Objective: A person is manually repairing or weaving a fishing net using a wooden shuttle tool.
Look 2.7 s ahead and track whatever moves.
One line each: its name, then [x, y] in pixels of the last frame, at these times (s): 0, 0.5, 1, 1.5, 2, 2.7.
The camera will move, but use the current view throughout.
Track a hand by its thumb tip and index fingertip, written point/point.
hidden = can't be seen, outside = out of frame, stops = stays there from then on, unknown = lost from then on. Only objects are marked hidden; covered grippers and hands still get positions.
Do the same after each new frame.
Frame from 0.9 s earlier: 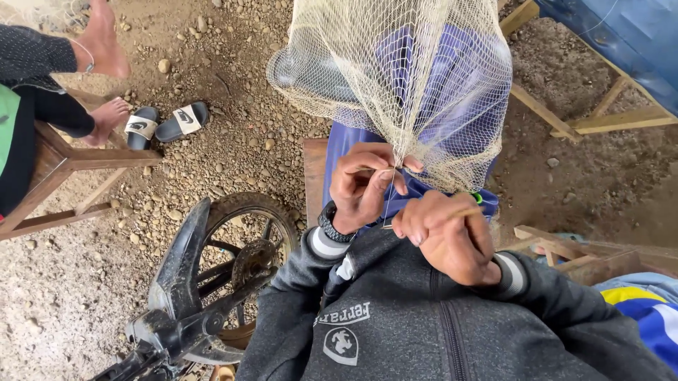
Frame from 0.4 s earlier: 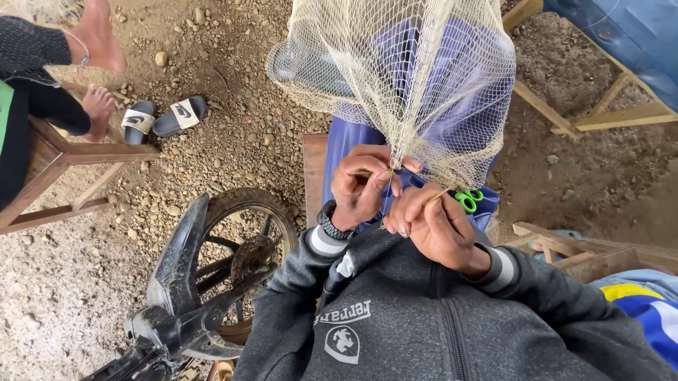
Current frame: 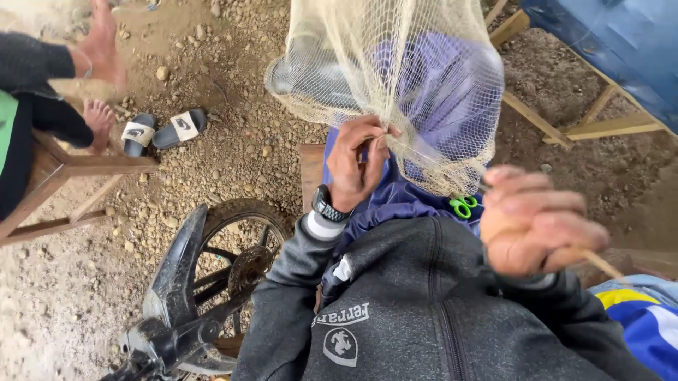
wooden netting shuttle: [586, 257] [438, 149] [462, 156] [324, 257] [457, 33] [457, 170]
left hand: [381, 141]/[376, 131] [331, 129]/[332, 120] [334, 128]/[333, 119] [374, 121]/[378, 113] [356, 116]/[362, 117] [383, 128]/[383, 124]
right hand: [572, 244]/[546, 229] [454, 161]/[433, 143] [444, 151]/[445, 151] [340, 232]/[344, 236] [460, 54]/[491, 65] [476, 163]/[471, 154]

